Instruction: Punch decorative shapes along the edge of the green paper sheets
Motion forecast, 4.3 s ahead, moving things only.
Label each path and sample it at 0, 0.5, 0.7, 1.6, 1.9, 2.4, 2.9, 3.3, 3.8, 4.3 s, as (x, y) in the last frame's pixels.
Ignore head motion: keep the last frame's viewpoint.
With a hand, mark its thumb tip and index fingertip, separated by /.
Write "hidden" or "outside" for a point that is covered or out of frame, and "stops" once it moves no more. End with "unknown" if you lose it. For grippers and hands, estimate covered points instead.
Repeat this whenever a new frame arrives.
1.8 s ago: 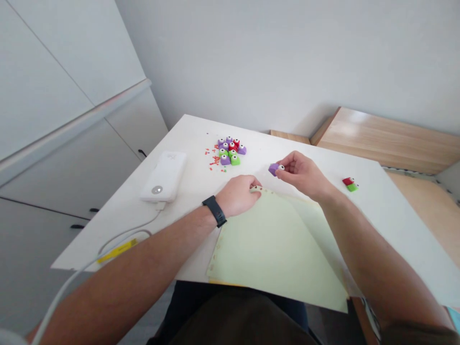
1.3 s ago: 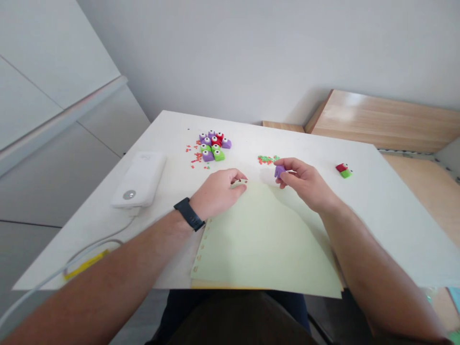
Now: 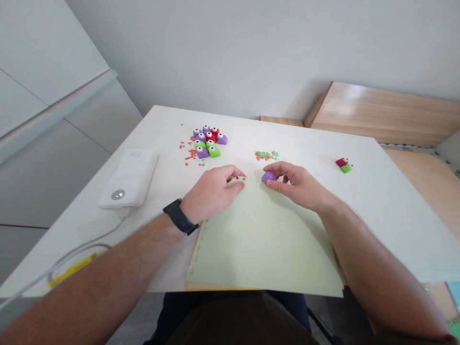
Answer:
purple craft punch: (269, 178) (267, 182) (267, 182) (267, 183) (267, 182) (264, 185) (264, 185) (267, 182) (275, 168) (278, 161)
left hand: (244, 183)/(245, 180) (245, 183)/(247, 179) (246, 183)/(246, 181) (247, 184)/(247, 181) (250, 184)/(248, 175) (271, 199)/(269, 182) (271, 198)/(265, 183) (262, 195)/(256, 178) (245, 182)/(246, 184) (245, 185)/(246, 187)
right hand: (268, 183)/(265, 172) (267, 189)/(260, 178) (266, 190)/(260, 179) (264, 190)/(261, 184) (264, 190)/(261, 184) (267, 193)/(261, 190) (267, 193)/(261, 190) (266, 190)/(260, 183) (273, 175)/(269, 162) (275, 165)/(274, 157)

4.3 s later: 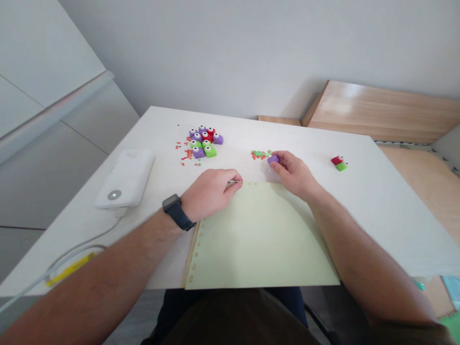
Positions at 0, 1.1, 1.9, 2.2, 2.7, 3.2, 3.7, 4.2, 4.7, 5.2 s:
purple craft punch: (273, 160) (280, 159) (283, 164) (283, 166) (283, 166) (290, 160) (284, 166) (281, 170) (280, 169) (276, 160)
light green paper sheet: (259, 232) (259, 233) (262, 242) (261, 246) (261, 248) (261, 248) (261, 253) (257, 245) (252, 249) (253, 244)
left hand: (241, 184)/(242, 186) (240, 185)/(241, 188) (239, 194)/(238, 199) (238, 197)/(235, 201) (237, 200)/(231, 204) (237, 201)/(231, 205) (236, 206)/(232, 212) (232, 197)/(231, 203) (231, 197)/(229, 202) (233, 193)/(233, 196)
right hand: (271, 164)/(270, 156) (284, 162)/(277, 153) (280, 168)/(277, 161) (281, 167)/(278, 164) (284, 169)/(283, 163) (292, 161)/(293, 160) (286, 167)/(287, 168) (282, 170)/(283, 171) (281, 169)/(282, 169) (278, 165)/(277, 163)

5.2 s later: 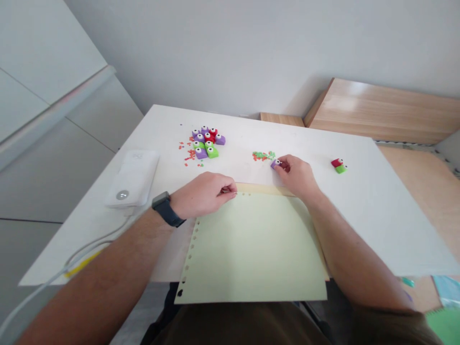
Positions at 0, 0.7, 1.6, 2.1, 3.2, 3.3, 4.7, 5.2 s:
purple craft punch: (276, 164) (328, 167) (341, 172) stops
green craft punch: (212, 151) (212, 151) (212, 151) (212, 151) (260, 182) stops
right hand: (278, 167)/(278, 164) (328, 167)/(334, 167) (303, 156)/(306, 156) (215, 159)/(213, 147) (265, 185)/(260, 180) (266, 185)/(260, 180) stops

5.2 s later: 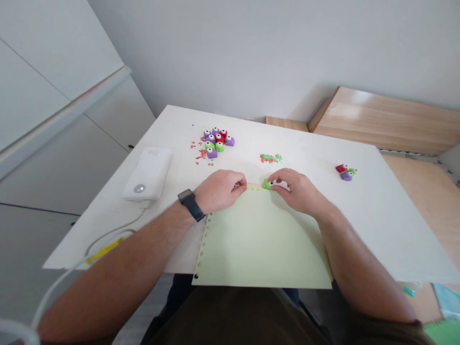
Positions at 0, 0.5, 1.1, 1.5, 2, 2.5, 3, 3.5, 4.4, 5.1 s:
green craft punch: (267, 184) (267, 184) (267, 184) (268, 183) (268, 183) (268, 184) (267, 184) (265, 187) (271, 195) (270, 193)
right hand: (276, 187)/(269, 184) (275, 187)/(269, 183) (276, 187)/(269, 183) (276, 187)/(269, 183) (276, 186)/(269, 183) (277, 186)/(270, 183) (276, 187)/(269, 185) (274, 191)/(267, 187) (273, 203)/(265, 191) (271, 201)/(264, 192)

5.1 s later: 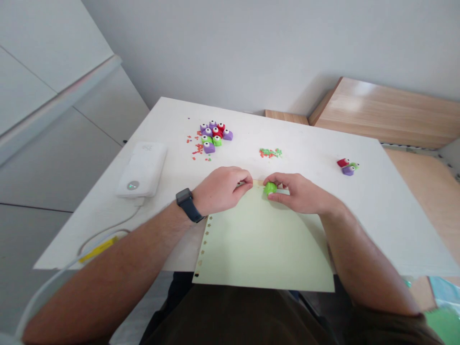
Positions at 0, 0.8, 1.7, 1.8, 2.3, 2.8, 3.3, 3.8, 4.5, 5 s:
green craft punch: (270, 189) (271, 188) (270, 188) (270, 189) (274, 174) (283, 161) (283, 166) (286, 164) (292, 158) (293, 159)
right hand: (271, 197)/(263, 188) (273, 195)/(266, 187) (271, 195)/(264, 187) (272, 196)/(264, 187) (275, 183)/(269, 170) (280, 167)/(279, 156) (284, 168)/(281, 155) (287, 168)/(286, 155) (293, 157)/(290, 153) (300, 153)/(290, 159)

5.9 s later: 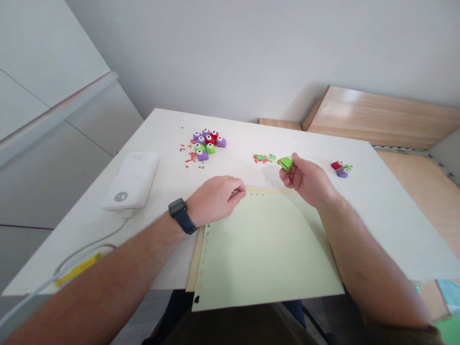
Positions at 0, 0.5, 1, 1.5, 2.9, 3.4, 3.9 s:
green craft punch: (285, 164) (286, 165) (288, 166) (286, 167) (281, 172) (298, 160) (329, 171)
right hand: (294, 152)/(285, 168) (294, 152)/(285, 169) (294, 154)/(284, 169) (292, 154)/(286, 171) (280, 174)/(280, 165) (291, 163)/(297, 156) (326, 169)/(332, 168)

